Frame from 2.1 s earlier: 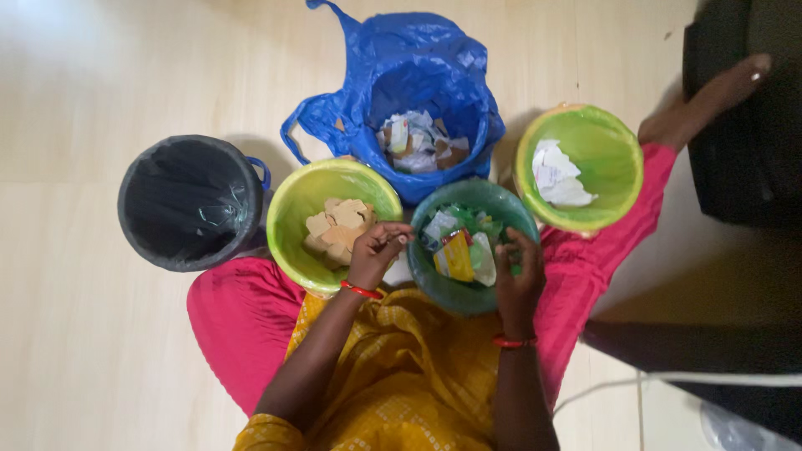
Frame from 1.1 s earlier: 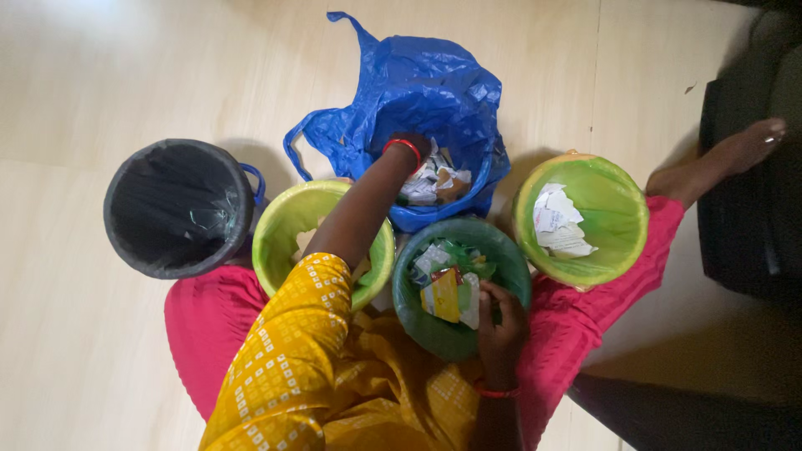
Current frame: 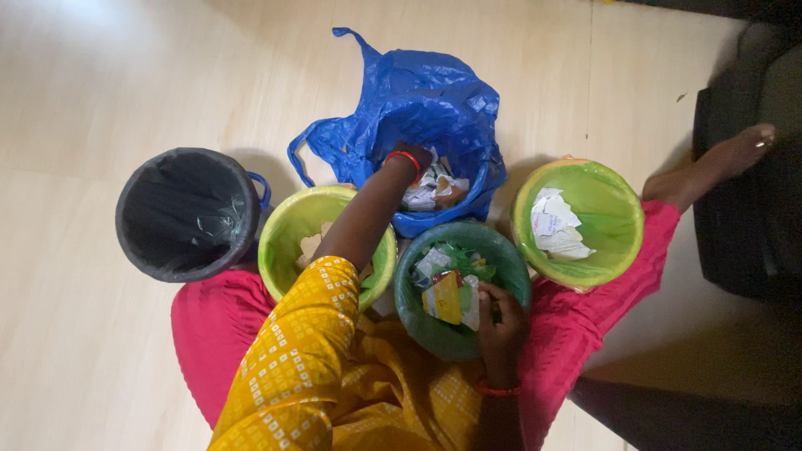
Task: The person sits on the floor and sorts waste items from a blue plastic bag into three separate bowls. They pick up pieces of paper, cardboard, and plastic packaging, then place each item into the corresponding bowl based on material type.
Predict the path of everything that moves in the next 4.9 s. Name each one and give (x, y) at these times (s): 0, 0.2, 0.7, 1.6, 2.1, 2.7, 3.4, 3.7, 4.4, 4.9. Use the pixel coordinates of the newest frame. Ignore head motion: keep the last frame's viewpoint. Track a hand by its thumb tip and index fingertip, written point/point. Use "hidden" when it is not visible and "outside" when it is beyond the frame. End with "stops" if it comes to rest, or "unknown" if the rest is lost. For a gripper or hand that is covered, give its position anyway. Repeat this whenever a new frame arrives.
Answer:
small white paper scrap: hidden hidden (424, 159) (390, 285) (459, 256) (533, 231) (529, 248) stops
small brown cardboard piece: hidden hidden hidden (380, 283) (376, 282) (377, 276) (363, 258) (359, 262) (367, 278) (373, 277)
left hand: (421, 162)/(422, 160) (424, 156)/(425, 154) (409, 172)/(414, 166) (378, 290)/(385, 282) (373, 287)/(381, 279) (373, 284)/(378, 273) (360, 267)/(360, 250) (346, 260)/(347, 243) (336, 249)/(336, 240) (338, 255)/(332, 233)
right hand: (484, 294)/(484, 285) (482, 291)/(481, 283) (484, 287)/(485, 279) (405, 300)/(395, 278) (471, 266)/(480, 256) (521, 240)/(538, 222) (363, 314)/(354, 290) (364, 299)/(354, 277) (376, 296)/(368, 284) (380, 294)/(377, 283)

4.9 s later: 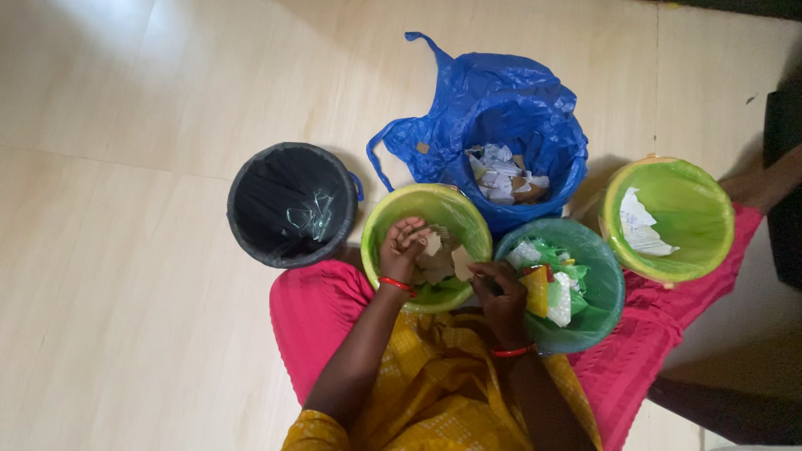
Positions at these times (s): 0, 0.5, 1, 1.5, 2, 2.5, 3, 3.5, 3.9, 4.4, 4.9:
small brown cardboard piece: (462, 263) (470, 265) (454, 268) (434, 257) (434, 257) (434, 257) (434, 257) (434, 257) hidden hidden hidden
printed foil wrapper piece: (476, 165) (476, 165) (476, 165) (476, 165) (476, 165) (476, 165) (472, 162) (498, 150) (537, 203) (554, 258) (532, 255)
left hand: (423, 243)/(416, 222) (420, 236)/(418, 224) (423, 236)/(428, 229) (416, 233)/(426, 232) (416, 235)/(427, 236) (418, 241)/(428, 239) (420, 241)/(429, 240) (426, 239)/(433, 238) (424, 238)/(431, 237) (425, 242)/(432, 239) (427, 246)/(433, 244)
right hand: (475, 277)/(474, 266) (480, 271)/(492, 256) (469, 270)/(471, 257) (477, 231)/(476, 214) (468, 153)/(468, 150) (467, 174)/(461, 151) (471, 157)/(463, 148) (511, 158)/(505, 142) (540, 221)/(543, 212) (560, 268)/(557, 252) (549, 218)/(564, 196)

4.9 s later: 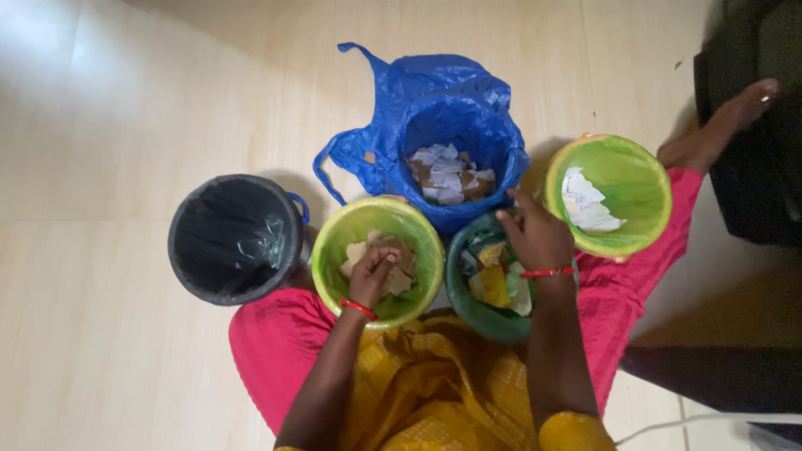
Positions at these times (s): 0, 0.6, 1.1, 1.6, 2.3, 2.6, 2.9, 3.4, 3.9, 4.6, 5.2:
bunch of mixed paper and plastic scraps: hidden hidden hidden (444, 164) (454, 149) (449, 152) (449, 154) (451, 153) (448, 173) (443, 174) (440, 176)
clear glass shard: hidden hidden hidden hidden hidden hidden (437, 155) (438, 149) (424, 148) (254, 225) hidden
triangular brown cardboard piece: hidden hidden hidden (433, 155) (447, 141) (439, 138) (441, 146) (445, 158) (449, 169) (450, 186) (448, 188)
left hand: (391, 258)/(396, 255) (402, 264)/(406, 258) (401, 267)/(405, 263) (407, 268)/(410, 261) (423, 158)/(423, 133) (434, 159)/(423, 126) (450, 152)/(438, 148) (428, 147)/(425, 143) (410, 142)/(411, 139) (261, 213)/(258, 211) (247, 204)/(252, 206)
right hand: (499, 215)/(511, 192) (416, 196)/(409, 175) (426, 191)/(418, 162) (439, 168)/(440, 133) (457, 152)/(471, 133) (455, 159)/(462, 136) (455, 158)/(456, 140) (450, 161)/(458, 136) (454, 150)/(457, 143) (466, 154)/(469, 151) (461, 162)/(463, 158)

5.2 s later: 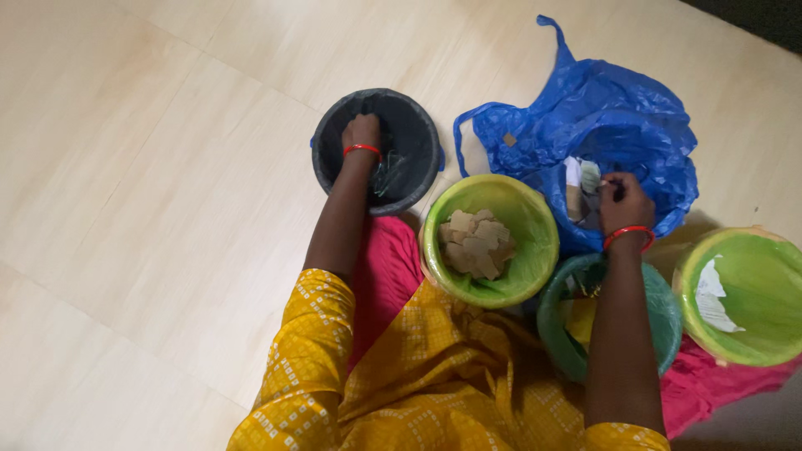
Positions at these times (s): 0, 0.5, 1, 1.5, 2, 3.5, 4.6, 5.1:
bunch of mixed paper and plastic scraps: (583, 184) (578, 185) (570, 166) (562, 171) (589, 184) (585, 176) stops
triangular brown cardboard piece: (575, 200) (567, 200) (557, 192) (550, 185) (614, 157) (544, 287) (527, 286) (541, 277)
left hand: (372, 125)/(374, 129) (400, 136)/(399, 137) (560, 221)/(573, 214) (559, 219)/(567, 216) (560, 217)/(569, 214) (530, 284)/(543, 266) (507, 290)/(534, 289) (512, 281)/(526, 247)
right hand: (605, 182)/(609, 179) (610, 184)/(607, 179) (589, 184)/(576, 173) (572, 182)/(565, 174) (637, 171)/(645, 156) (562, 302)/(564, 291) (559, 314)/(563, 301) (566, 314)/(571, 293)

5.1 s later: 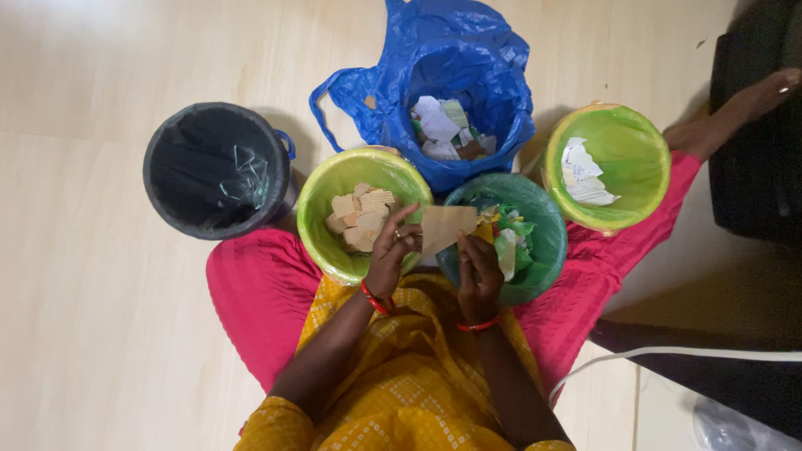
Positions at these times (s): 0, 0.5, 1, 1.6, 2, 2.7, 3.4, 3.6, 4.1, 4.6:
triangular brown cardboard piece: (445, 227) (411, 208) (380, 221) stops
white paper slip with writing: (435, 119) (435, 119) (435, 119) (435, 119) (435, 119) (428, 119) (473, 103) (479, 111) (456, 226) (448, 249)
white paper slip: hidden hidden hidden hidden hidden hidden hidden hidden (462, 244) (456, 269)
left hand: (412, 243)/(414, 206) (394, 228)/(387, 198) (359, 217)/(364, 182) (364, 221)/(363, 189) (365, 220)/(362, 198) (367, 217)/(364, 207) (368, 218)/(363, 204) (366, 217)/(363, 205) (374, 227)/(372, 216) (414, 254)/(412, 228)
right hand: (466, 255)/(461, 235) (450, 252)/(449, 229) (449, 251)/(447, 228) (482, 213)/(492, 192) (443, 102)/(441, 97) (429, 120)/(436, 105) (485, 100)/(490, 97) (491, 111)/(491, 106) (469, 225)/(469, 216) (463, 249)/(463, 241)

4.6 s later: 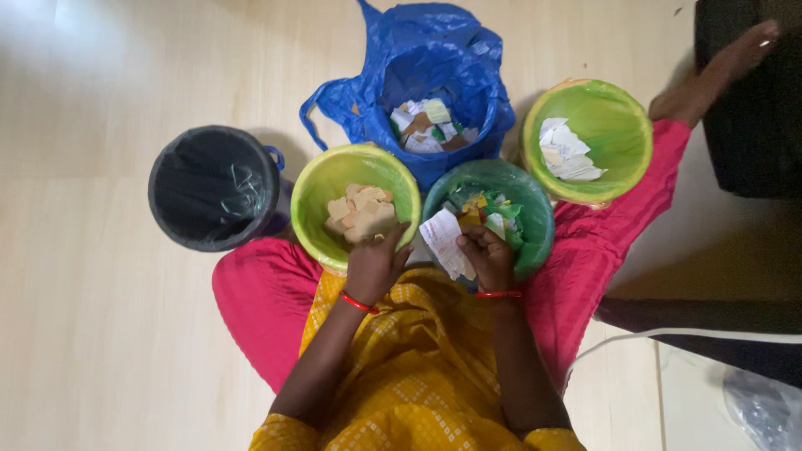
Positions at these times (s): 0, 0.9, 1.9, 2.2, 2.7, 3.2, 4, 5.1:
white paper slip with writing: (444, 241) (431, 238) (510, 182) (590, 146) (568, 145) stops
white paper slip: (456, 261) (418, 241) (415, 233) (411, 233) (414, 236) (448, 222) (584, 177) (565, 174)
left hand: (410, 249)/(406, 224) (415, 237)/(416, 229) (407, 238)/(400, 212) (404, 237)/(400, 220) (408, 237)/(407, 226) (440, 227)/(428, 186) (425, 132)/(426, 121) (435, 124)/(431, 108)
right hand: (461, 240)/(460, 232) (469, 234)/(461, 217) (536, 198)/(540, 178) (609, 164)/(613, 162) (605, 170)/(623, 155) (475, 215)/(475, 193) (597, 192)/(603, 186) (592, 183)/(608, 166)

